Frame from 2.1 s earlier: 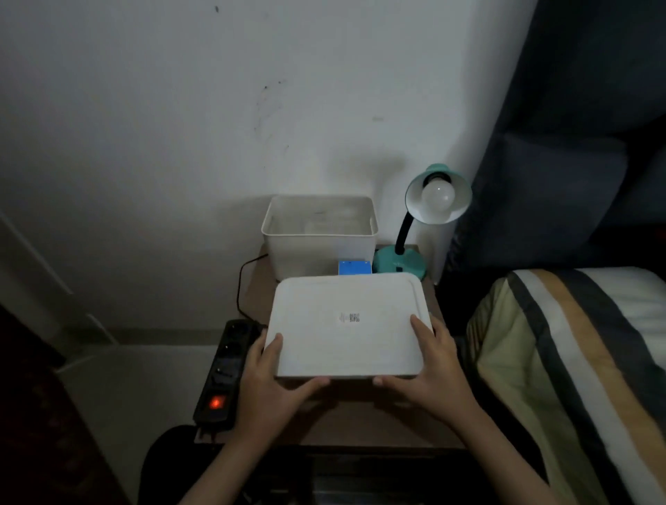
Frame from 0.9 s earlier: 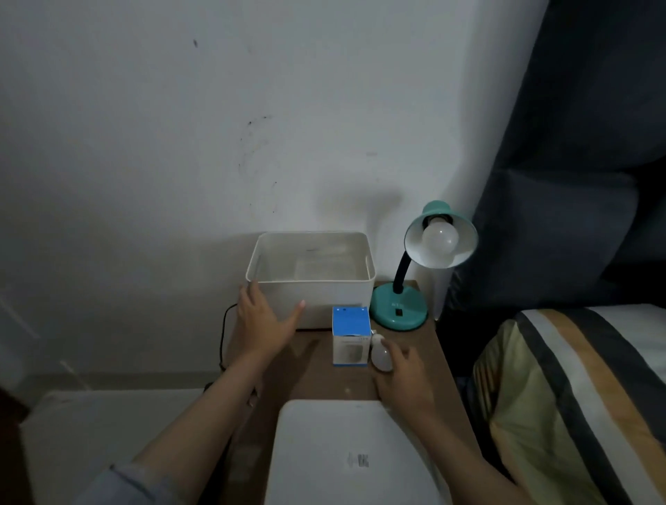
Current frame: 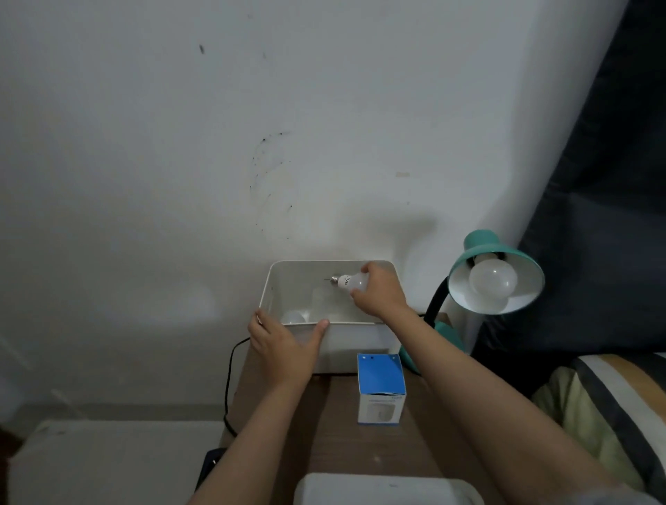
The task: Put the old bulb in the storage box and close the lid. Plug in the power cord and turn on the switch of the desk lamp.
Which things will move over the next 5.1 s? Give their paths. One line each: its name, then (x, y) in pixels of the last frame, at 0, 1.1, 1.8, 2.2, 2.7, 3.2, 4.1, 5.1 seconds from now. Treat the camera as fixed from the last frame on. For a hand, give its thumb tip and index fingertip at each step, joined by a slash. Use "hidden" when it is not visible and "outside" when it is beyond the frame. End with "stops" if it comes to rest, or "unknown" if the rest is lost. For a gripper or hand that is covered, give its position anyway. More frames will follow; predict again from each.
white plastic box lid: (387, 493) outside (372, 458) (333, 313) (335, 288) stops
white light bulb: (355, 282) (364, 315) (364, 315) hidden hidden hidden hidden hidden
left hand: (325, 321)/(261, 309) outside outside (296, 348)/(266, 337) (306, 303)/(281, 308) (307, 305)/(280, 306) (316, 310)/(285, 290) outside/(208, 488)
right hand: (355, 288)/(363, 269) outside outside/(465, 484) (374, 346)/(395, 330) (367, 300)/(384, 294) (368, 303)/(384, 287) (360, 307)/(365, 300) (252, 466)/(250, 473)

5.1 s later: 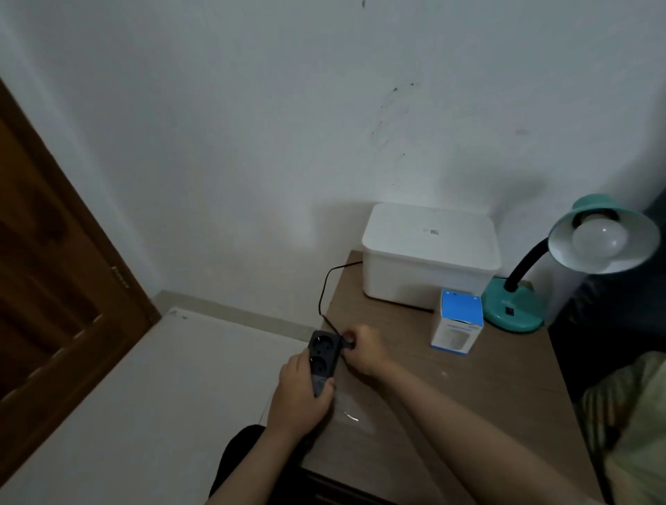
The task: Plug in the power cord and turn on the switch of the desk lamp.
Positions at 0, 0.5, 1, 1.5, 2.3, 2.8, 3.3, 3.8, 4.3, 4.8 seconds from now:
black power cord plug: (347, 342) (333, 330) (327, 338) (324, 341) stops
left hand: (331, 379)/(316, 351) (330, 378)/(316, 349) (330, 377)/(314, 356) (330, 378)/(314, 356) (482, 408)/(475, 380) (515, 353)/(502, 317) (512, 353)/(488, 319) stops
right hand: (345, 349)/(345, 351) (334, 333)/(335, 323) (330, 339)/(323, 334) (325, 344)/(324, 336) (515, 392)/(510, 385) (522, 323)/(521, 303) (514, 326)/(507, 314) stops

